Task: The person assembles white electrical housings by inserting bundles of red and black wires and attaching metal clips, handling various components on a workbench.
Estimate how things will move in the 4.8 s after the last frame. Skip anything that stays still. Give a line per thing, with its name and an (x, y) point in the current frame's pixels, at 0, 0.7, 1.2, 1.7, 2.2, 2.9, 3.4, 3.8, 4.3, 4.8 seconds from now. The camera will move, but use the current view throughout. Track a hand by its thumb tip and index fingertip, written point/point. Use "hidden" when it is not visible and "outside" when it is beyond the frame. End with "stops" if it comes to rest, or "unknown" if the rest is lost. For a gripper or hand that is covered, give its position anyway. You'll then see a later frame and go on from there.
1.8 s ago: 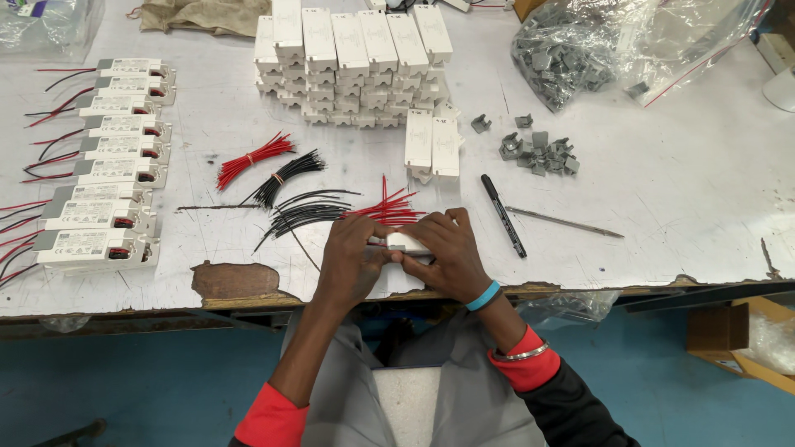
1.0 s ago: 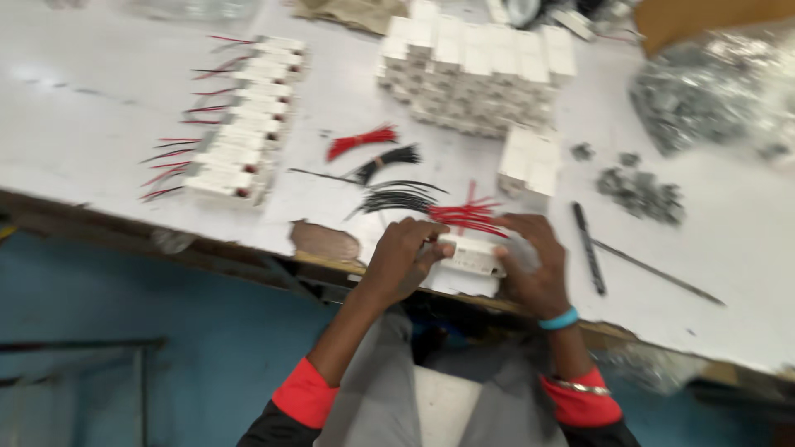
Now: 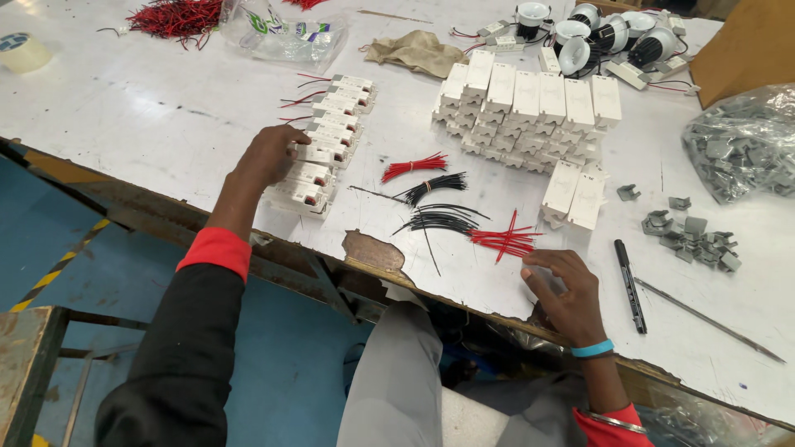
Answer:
white electrical housing: (560, 189) (560, 189) (535, 197) (535, 287) (545, 286) stops
thin metal screwdriver bit: (708, 319) (708, 319) (708, 319) (708, 319) (708, 319) (731, 248) (585, 248) (574, 247) (578, 246) (581, 249)
short red wire: hidden hidden hidden hidden hidden (525, 262) (511, 267) (507, 263) (511, 260) (522, 259)
left hand: (294, 156)/(306, 140) (495, 210)/(495, 188) (525, 209)/(518, 194) (513, 252)/(505, 286) (506, 253)/(499, 248) (497, 264)/(511, 255) (504, 268)/(492, 269) (504, 268)/(493, 269) (506, 271)/(496, 270) (509, 269)/(506, 262)
right hand: (525, 273)/(527, 260) (537, 269)/(539, 264) (558, 257)/(562, 253) (528, 305)/(538, 266) (558, 296)/(569, 269) (778, 247)/(727, 248) (667, 214)/(611, 250) (641, 217)/(598, 253) (622, 225)/(589, 259) (636, 232)/(594, 262)

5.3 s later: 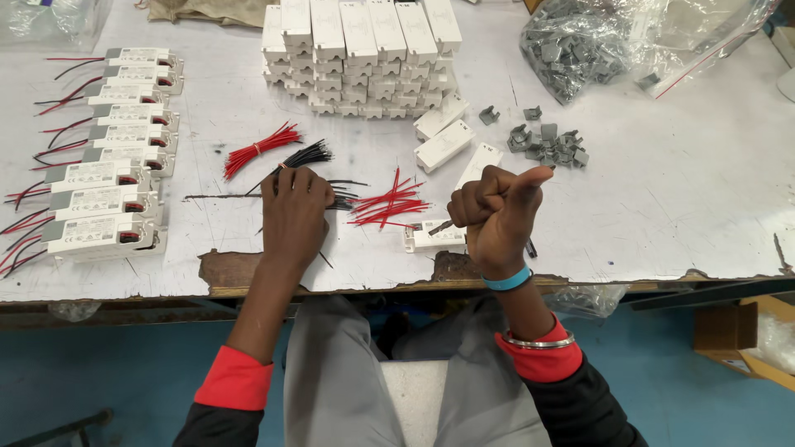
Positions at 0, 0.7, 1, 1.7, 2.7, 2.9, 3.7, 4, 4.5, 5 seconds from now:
thin metal screwdriver bit: (488, 202) (484, 204) (482, 206) (469, 194) (456, 190) (457, 189) (577, 203) (579, 214) (572, 217) (572, 217)
short black wire: hidden (350, 185) (346, 184) (398, 233) (408, 233) (408, 234) (392, 231) hidden hidden hidden
left hand: (318, 200)/(323, 194) (340, 185)/(341, 179) (326, 202)/(324, 200) (398, 240)/(391, 233) (395, 235)/(391, 230) (396, 237)/(392, 231) (376, 223)/(377, 214) (389, 238)/(408, 223) (395, 224)/(399, 210) (411, 233)/(409, 219)
right hand: (553, 178)/(506, 209) (544, 170)/(501, 205) (540, 174)/(500, 208) (520, 159)/(484, 197) (473, 169)/(465, 207) (475, 166)/(466, 206) (544, 175)/(553, 199) (546, 208)/(547, 202) (536, 163)/(542, 163) (531, 161)/(539, 163)

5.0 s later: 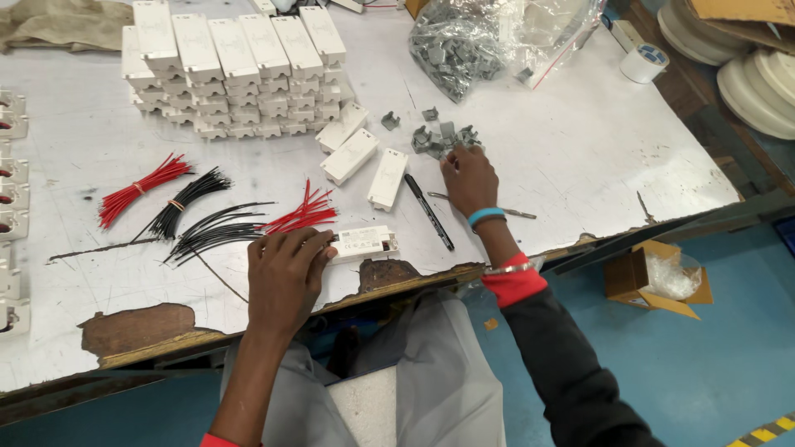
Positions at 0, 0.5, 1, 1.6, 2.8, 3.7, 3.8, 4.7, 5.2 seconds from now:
white electrical housing: (363, 243) (363, 243) (340, 252) (336, 256) (338, 254) (338, 258) (341, 259) (351, 303) outside
small gray clip: (452, 158) (336, 233) (316, 237) (311, 247) (318, 260) (318, 263) (321, 265) hidden hidden
left hand: (331, 251)/(327, 236) (312, 251)/(315, 242) (313, 254)/(314, 247) (314, 252)/(312, 245) (335, 264)/(321, 235) (334, 264)/(319, 242) (336, 264)/(320, 244) (349, 314)/(340, 273) outside
right hand: (442, 161)/(451, 162) (346, 213)/(337, 213) (333, 248)/(327, 225) (329, 247)/(318, 230) (334, 272)/(336, 231) (330, 270)/(333, 240) (331, 270)/(333, 241) (357, 239)/(349, 234) (363, 221)/(352, 228)

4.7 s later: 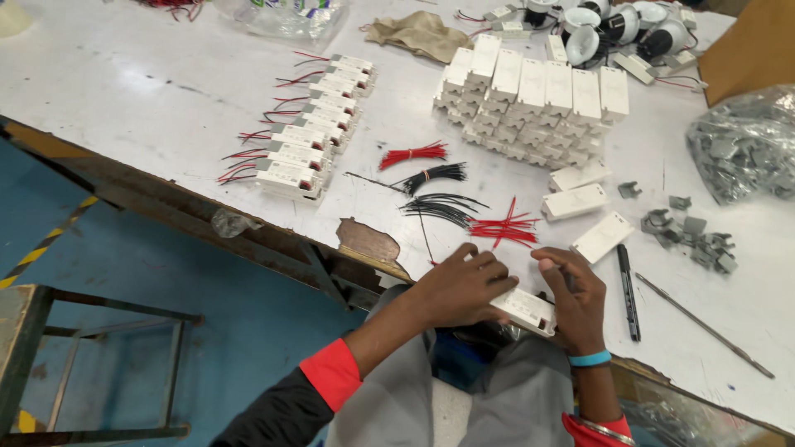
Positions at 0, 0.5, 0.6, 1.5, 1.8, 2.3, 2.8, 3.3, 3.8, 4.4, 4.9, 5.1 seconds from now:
white electrical housing: (519, 307) (313, 95) (304, 117) (335, 126) stops
white electrical housing: (602, 237) (602, 237) (602, 237) (602, 237) (614, 233) (564, 266) (559, 271) (557, 271) (566, 266) stops
thin metal screwdriver bit: (703, 324) (703, 324) (703, 324) (703, 324) (703, 324) (703, 324) (703, 324) (703, 324) (703, 324) (721, 324) (784, 220) (634, 229)
black marker pen: (629, 292) (629, 292) (629, 292) (629, 292) (629, 292) (629, 292) (629, 292) (629, 292) (629, 292) (672, 305) (676, 293) (679, 285)
short red wire: hidden hidden hidden hidden hidden hidden hidden hidden (553, 242) (537, 239) (536, 244) (532, 243)
left hand: (500, 320)/(512, 282) (303, 108)/(301, 79) (285, 125)/(297, 103) (398, 143)/(385, 113) (583, 271)/(595, 241) (548, 242)/(547, 232) (510, 232)/(500, 226) (508, 229)/(503, 224) (526, 249)/(532, 244) (527, 255)/(523, 251) (521, 264)/(516, 258) (523, 264)/(518, 258)
right hand: (544, 262)/(537, 255) (556, 250)/(539, 253) (554, 252)/(537, 255) (561, 255)/(558, 251) (600, 274)/(628, 244) (585, 294)/(587, 243) (565, 292)/(560, 251) (565, 291)/(557, 252) (628, 280)/(630, 250) (706, 309)/(711, 303) outside/(718, 252) (720, 205)/(642, 240)

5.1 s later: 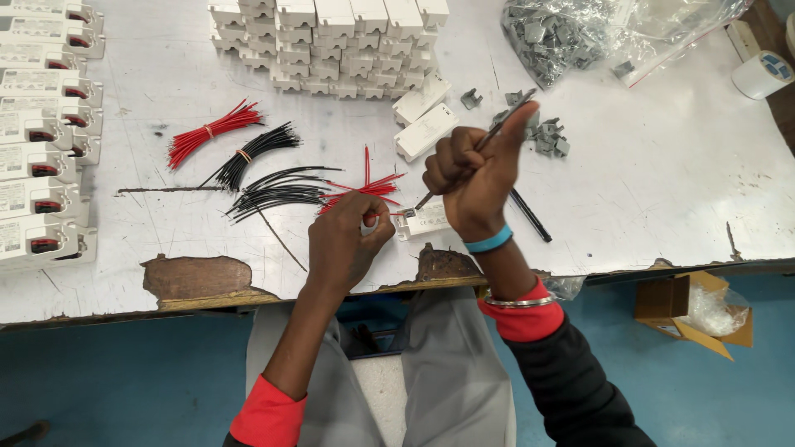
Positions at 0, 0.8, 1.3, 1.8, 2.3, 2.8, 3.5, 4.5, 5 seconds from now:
white electrical housing: (426, 221) (426, 221) (426, 221) (426, 221) (426, 221) (426, 221) (426, 221) (451, 219) (445, 220)
thin metal screwdriver bit: (476, 149) (458, 153) (464, 150) (462, 172) (517, 178) (483, 166) (463, 160) (597, 216) (576, 228)
short black wire: hidden hidden hidden hidden (315, 181) (397, 213) (413, 204) (396, 233) (388, 247)
left hand: (385, 221)/(378, 218) (387, 220)/(380, 215) (389, 218)/(382, 215) (387, 214)/(384, 207) (287, 167)/(290, 165) (389, 218)/(395, 205) (397, 208)/(398, 198) (433, 243)/(422, 196) (432, 242)/(441, 198)
right hand: (544, 114)/(487, 166) (506, 130)/(466, 172) (511, 134)/(469, 176) (520, 146)/(472, 183) (584, 167)/(513, 191) (537, 148)/(481, 183) (502, 150)/(460, 186) (560, 177)/(560, 210) (536, 191)/(541, 214)

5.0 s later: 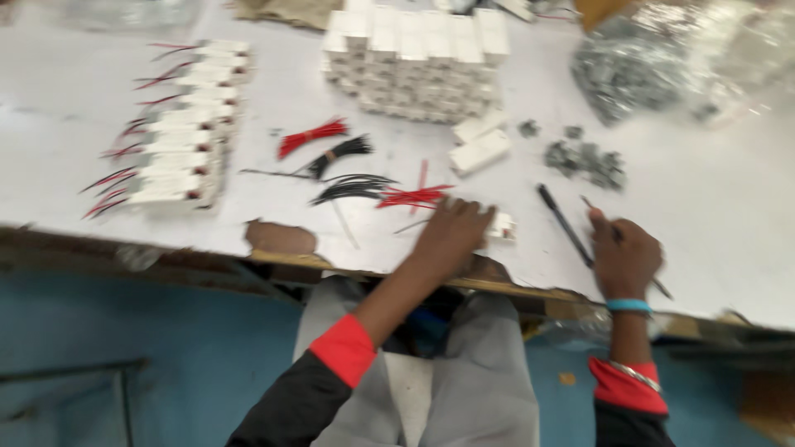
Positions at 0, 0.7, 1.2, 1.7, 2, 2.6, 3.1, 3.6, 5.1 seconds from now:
white electrical housing: (491, 225) (477, 230) (477, 230) (477, 230) (465, 232) stops
thin metal screwdriver bit: (626, 247) (619, 230) (626, 234) stops
short red wire: (443, 203) (443, 203) (448, 209) (453, 215) (444, 218) hidden hidden hidden hidden
short black wire: (411, 226) (411, 226) (431, 222) (453, 217) hidden hidden hidden hidden hidden
small gray clip: hidden hidden (587, 162) (476, 202) (459, 217) (454, 219) (449, 222) (445, 226) (446, 236)
left hand: (478, 247)/(491, 207) (430, 206)/(423, 192) (447, 238)/(451, 213) (437, 228)/(446, 215) (438, 231)/(443, 222) (438, 227)/(440, 219) (438, 228)/(440, 221) (436, 221)/(436, 216) (441, 234)/(441, 221)
right hand: (592, 212)/(599, 238) (591, 207)/(592, 202) (567, 178)/(572, 180) (471, 208)/(466, 191) (453, 223)/(455, 208) (460, 231)/(455, 217) (452, 229)/(456, 219) (444, 247)/(448, 220) (451, 243)/(457, 219)

